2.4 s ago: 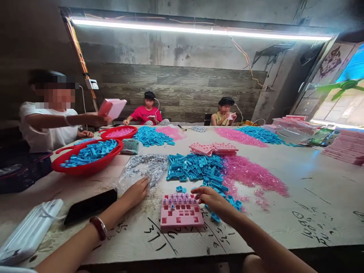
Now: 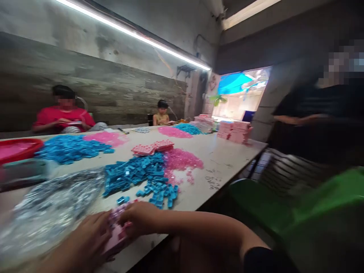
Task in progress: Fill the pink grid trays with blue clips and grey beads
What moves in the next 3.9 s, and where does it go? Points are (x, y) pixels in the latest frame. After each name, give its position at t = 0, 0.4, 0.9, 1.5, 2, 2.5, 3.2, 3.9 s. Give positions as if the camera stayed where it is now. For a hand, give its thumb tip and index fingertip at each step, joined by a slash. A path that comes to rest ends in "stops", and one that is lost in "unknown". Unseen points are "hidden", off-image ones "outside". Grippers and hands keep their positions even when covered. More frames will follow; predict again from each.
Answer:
pink grid tray: (117, 230) (118, 235) (115, 236) stops
right hand: (124, 236)/(124, 228) (124, 223)/(115, 222) (119, 228)/(112, 229) (116, 228)/(112, 233) (116, 227)/(112, 233) (117, 226)/(115, 232) stops

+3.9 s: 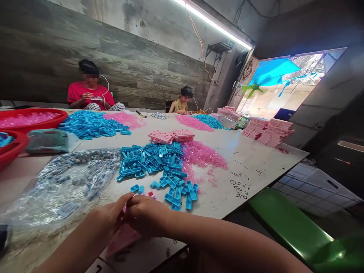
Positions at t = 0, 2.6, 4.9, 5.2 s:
pink grid tray: (126, 231) hidden (129, 239) (129, 239)
right hand: (129, 220)/(126, 223) (107, 256)/(121, 227) (201, 182)/(194, 176) (199, 178)/(196, 177)

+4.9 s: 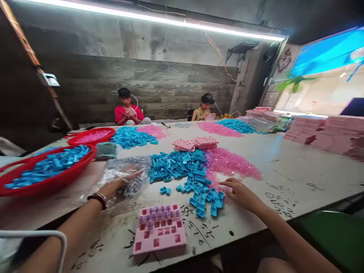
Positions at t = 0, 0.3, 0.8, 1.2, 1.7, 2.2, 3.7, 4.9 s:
left hand: (140, 173)/(139, 169) (136, 184)/(136, 177) (121, 192)/(127, 188) (115, 195)/(124, 191) (154, 218)/(157, 216) (154, 220)/(160, 223) (154, 220)/(153, 221) (150, 229)/(149, 220)
right hand: (226, 189)/(218, 183) (224, 185)/(221, 184) (222, 182)/(221, 181) (204, 184)/(202, 179) (179, 224)/(170, 221) (173, 224)/(164, 223) (173, 224)/(166, 223) (164, 219)/(159, 215)

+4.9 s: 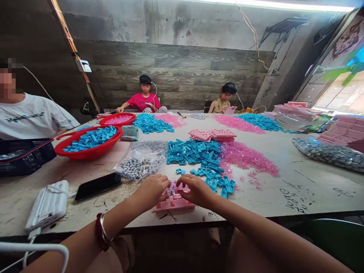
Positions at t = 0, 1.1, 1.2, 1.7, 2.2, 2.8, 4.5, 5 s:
left hand: (168, 196)/(168, 189) (171, 190)/(173, 187) (172, 190)/(174, 186) (170, 190)/(173, 188) (173, 192)/(173, 190) (147, 171)/(149, 173) unknown
right hand: (180, 191)/(177, 188) (172, 193)/(170, 196) (172, 193)/(170, 197) (171, 192)/(169, 200) (172, 193)/(169, 202) (202, 166)/(200, 166) (227, 164)/(223, 162) (214, 165)/(212, 161)

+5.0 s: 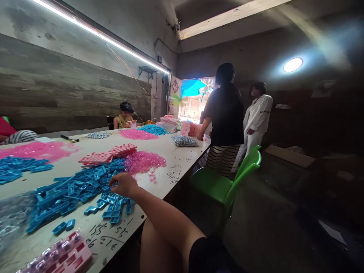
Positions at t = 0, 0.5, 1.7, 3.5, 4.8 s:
pink grid tray: (60, 258) (60, 258) outside (67, 268) outside
right hand: (111, 190)/(110, 186) (114, 191)/(108, 189) (71, 236)/(55, 245) (69, 238)/(63, 237) (54, 269)/(46, 267)

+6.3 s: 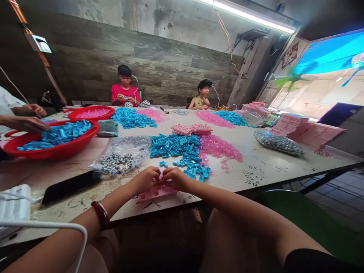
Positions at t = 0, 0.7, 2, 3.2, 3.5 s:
left hand: (162, 182)/(158, 186) (161, 182)/(159, 182) (117, 166)/(123, 162) (163, 181)/(167, 179) (166, 183)/(168, 182)
right hand: (162, 183)/(163, 186) (163, 181)/(162, 185) (208, 163)/(206, 161) (180, 172)/(172, 171) (178, 179)/(169, 179)

